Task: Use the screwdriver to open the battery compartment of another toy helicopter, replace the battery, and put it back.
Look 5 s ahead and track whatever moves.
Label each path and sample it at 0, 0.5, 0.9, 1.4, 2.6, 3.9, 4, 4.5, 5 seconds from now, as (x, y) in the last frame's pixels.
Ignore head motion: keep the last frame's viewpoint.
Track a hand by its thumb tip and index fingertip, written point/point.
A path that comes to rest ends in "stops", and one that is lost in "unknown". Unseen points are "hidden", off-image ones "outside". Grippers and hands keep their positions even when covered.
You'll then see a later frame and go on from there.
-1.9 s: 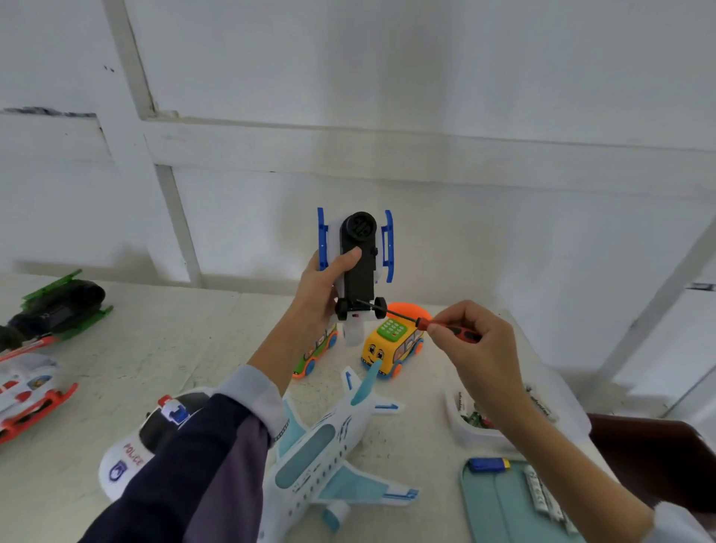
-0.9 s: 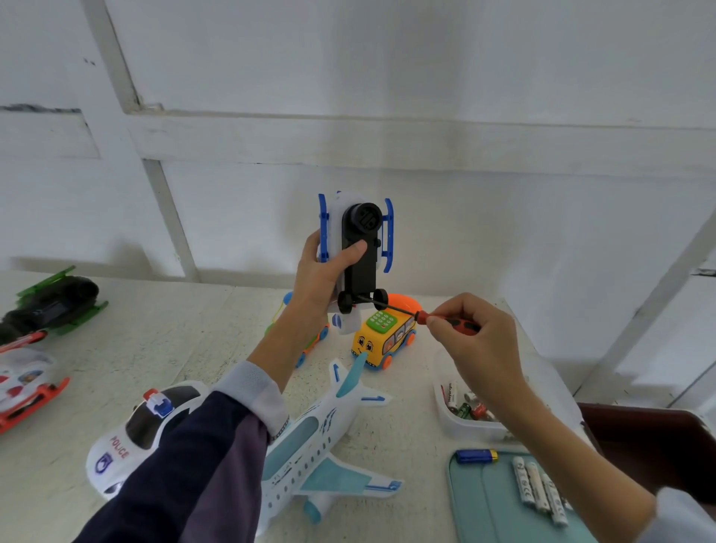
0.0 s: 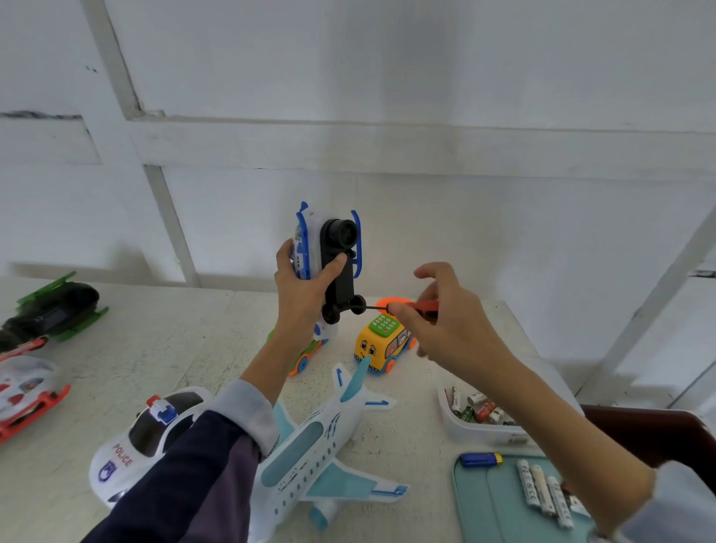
white and blue toy helicopter: (329, 264) (325, 261) (328, 261) (331, 263) (371, 275) (386, 282) (384, 279) (377, 276) (376, 269)
red-handled screwdriver: (409, 307) (398, 310) (400, 315) (401, 320) (454, 312) (464, 325) (462, 324) (458, 329) (456, 323)
left hand: (341, 255)/(306, 234) (334, 251)/(301, 232) (337, 250)/(302, 230) (343, 253)/(304, 231) (377, 254)/(368, 258) (389, 257)/(375, 255) (390, 254)/(375, 251) (380, 250)/(367, 255) (374, 251)/(371, 255)
right hand: (393, 299)/(406, 277) (397, 290)/(396, 291) (395, 292)/(388, 285) (397, 301)/(391, 299) (442, 308)/(433, 312) (454, 317)/(442, 326) (455, 316)/(443, 326) (451, 321)/(440, 329) (457, 320)/(446, 319)

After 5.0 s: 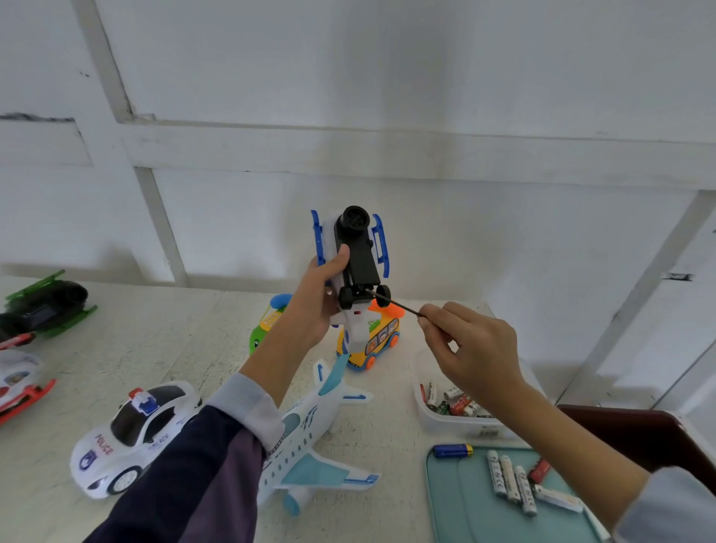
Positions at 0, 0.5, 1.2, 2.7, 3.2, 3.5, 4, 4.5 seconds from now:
white and blue toy helicopter: (354, 266) (357, 269) (368, 293) (434, 294) (476, 312) (478, 310) (473, 310) (468, 305)
red-handled screwdriver: (424, 317) (431, 313) (441, 288) (527, 296) (566, 313) (567, 317) (548, 312) (548, 317)
green battery: hidden hidden (377, 292) (456, 304) (503, 323) (501, 329) (496, 325) (485, 324)
left hand: (350, 249)/(350, 254) (352, 251)/(354, 256) (369, 267)/(368, 270) (449, 266)/(435, 260) (497, 285)/(481, 280) (506, 291)/(481, 273) (493, 287)/(476, 283) (493, 291)/(473, 282)
right hand: (424, 313)/(416, 314) (431, 309)/(424, 310) (440, 286)/(433, 289) (514, 294)/(552, 313) (560, 315)/(599, 333) (564, 316)/(597, 333) (544, 312)/(576, 327) (544, 318)/(575, 328)

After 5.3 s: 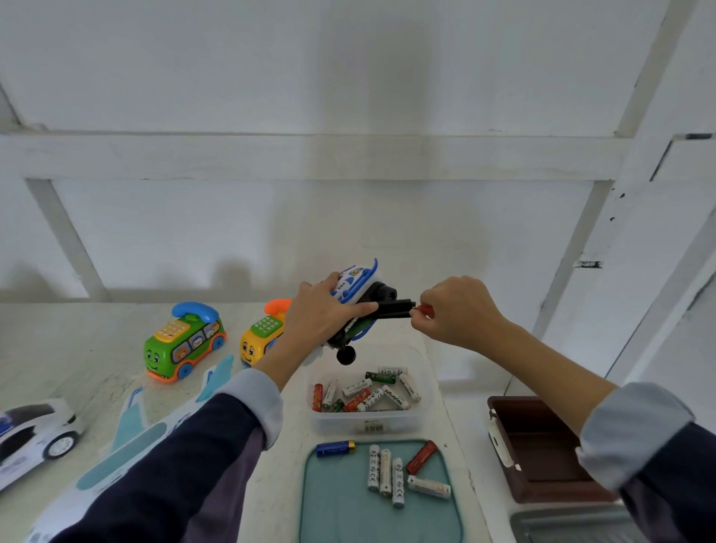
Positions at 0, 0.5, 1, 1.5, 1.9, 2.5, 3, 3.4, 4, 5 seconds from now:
white and blue toy helicopter: (352, 307) (353, 307) (355, 303) (349, 310) (354, 305) (356, 303) (362, 312) (366, 315) (359, 312) (358, 318)
red-handled screwdriver: (422, 310) (426, 313) (421, 291) (430, 305) (434, 334) (421, 295) (421, 299) (424, 300) (425, 308) (414, 313)
green battery: (360, 328) (395, 404) stops
left hand: (385, 298)/(348, 278) (376, 300)/(348, 279) (366, 278)/(367, 297) (365, 294)/(359, 288) (377, 303)/(341, 269) (375, 279)/(364, 293) (382, 286)/(370, 294) (384, 290)/(372, 297) (376, 289)/(367, 292) (373, 296)/(364, 292)
right hand: (420, 310)/(445, 317) (423, 315)/(447, 326) (419, 291)/(437, 309) (426, 303)/(450, 318) (434, 335)/(456, 344) (421, 293)/(440, 313) (424, 289)/(449, 306) (425, 291)/(450, 303) (426, 301)/(454, 312) (415, 302)/(440, 319)

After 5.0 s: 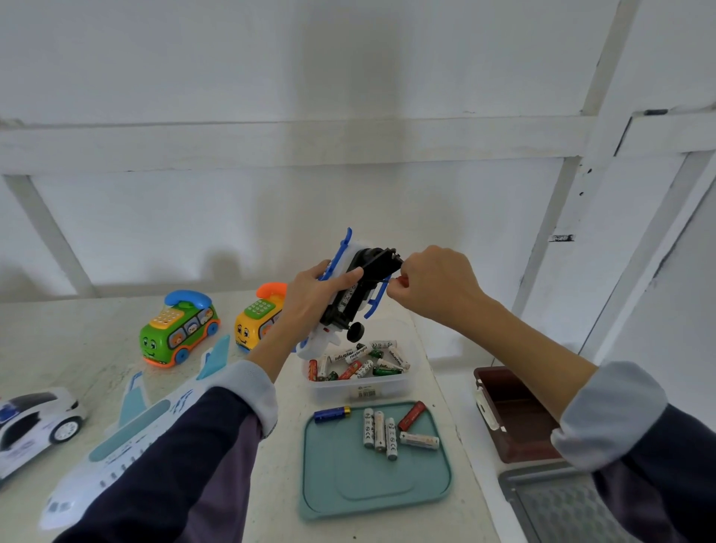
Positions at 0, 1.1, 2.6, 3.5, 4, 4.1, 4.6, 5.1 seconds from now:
red-handled screwdriver: (398, 281) (398, 292) (397, 305) (398, 301) (400, 299) (401, 304) (398, 306) (403, 293)
left hand: (360, 270)/(352, 267) (359, 271)/(346, 265) (365, 285)/(338, 287) (367, 285)/(344, 282) (371, 290)/(344, 288) (370, 290)/(344, 288) (376, 289)/(352, 286) (369, 283)/(360, 291)
right hand: (399, 272)/(422, 284) (402, 285)/(426, 293) (397, 294)/(420, 305) (394, 293)/(416, 303) (394, 290)/(417, 301) (396, 297)/(419, 306) (392, 296)/(420, 310) (405, 282)/(428, 299)

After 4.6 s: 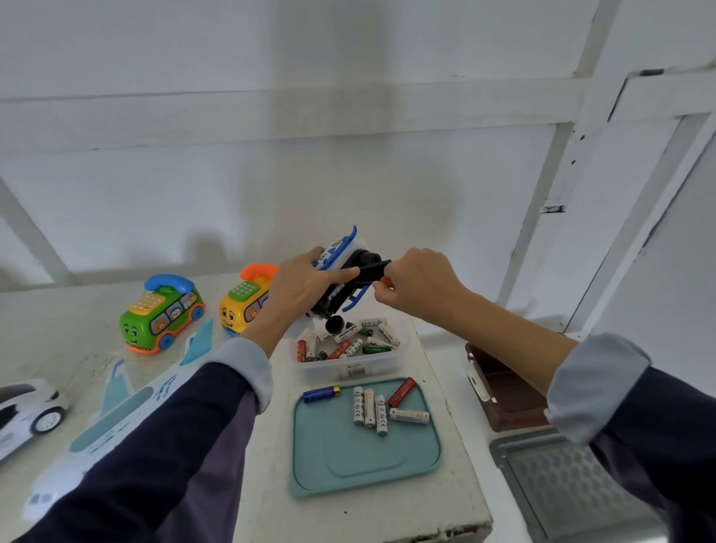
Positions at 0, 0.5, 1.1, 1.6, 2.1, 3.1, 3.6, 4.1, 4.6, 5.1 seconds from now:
white and blue toy helicopter: (338, 281) (340, 276) (339, 274) (280, 260) (212, 278) (242, 300) (267, 282) (279, 272) (289, 271) (293, 266)
red-handled screwdriver: (384, 282) (388, 269) (401, 284) (366, 294) (278, 385) (272, 430) stops
blue battery: (321, 393) (321, 393) (321, 393) (321, 393) (317, 395) (308, 398) (299, 301) (294, 290) (289, 281) (285, 272)
left hand: (361, 266)/(338, 264) (355, 260)/(346, 269) (361, 268)/(323, 239) (281, 244)/(282, 250) (200, 258)/(214, 269) (227, 275)/(254, 289) (256, 254)/(273, 268) (279, 252)/(281, 253) (287, 249)/(291, 254) (282, 240)/(300, 250)
right hand: (378, 273)/(407, 286) (391, 257)/(415, 275) (396, 276)/(416, 287) (367, 288)/(386, 310) (273, 387)/(293, 396) (326, 389)/(324, 385) (307, 303)/(312, 300) (289, 273)/(287, 281) (297, 290)/(290, 284) (285, 285)/(302, 265)

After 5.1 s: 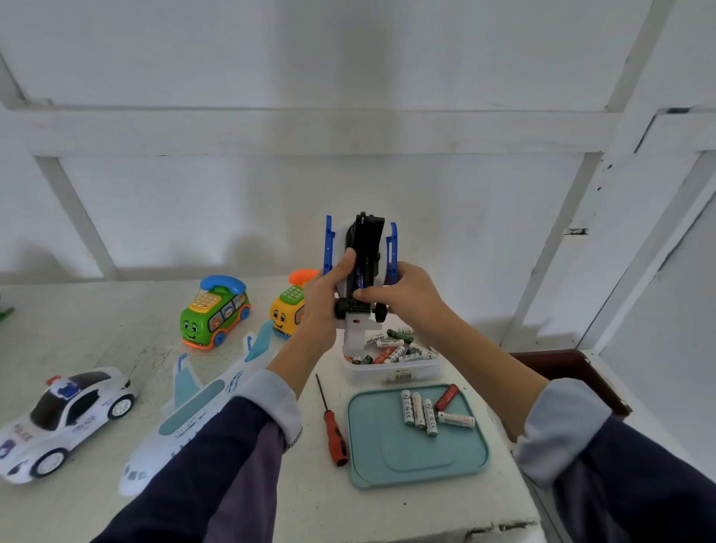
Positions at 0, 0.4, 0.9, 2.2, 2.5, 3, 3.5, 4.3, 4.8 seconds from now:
white and blue toy helicopter: (360, 277) (366, 274) (367, 286) (375, 293) (377, 291) (372, 289) (380, 288) (384, 290) (390, 297)
blue battery: (359, 282) (365, 274) (364, 287) (372, 297) (374, 294) (372, 291) (384, 289) (382, 295) (388, 297)
white battery: (418, 410) (418, 410) (418, 410) (411, 374) (401, 288) hidden hidden (390, 292) (396, 296)
left hand: (357, 253)/(362, 261) (361, 255)/(367, 262) (365, 264)/(368, 271) (372, 272)/(377, 281) (375, 271)/(379, 277) (371, 267)/(371, 270) (381, 268)/(382, 269) (379, 269)/(380, 270) (387, 277)/(386, 271)
right hand: (355, 294)/(366, 275) (361, 289)/(363, 276) (415, 292)/(414, 303) (397, 392)/(403, 371) (403, 289)/(401, 281) (382, 314)/(375, 311) (391, 310)/(384, 304) (384, 303)/(419, 273) (382, 306)/(405, 290)

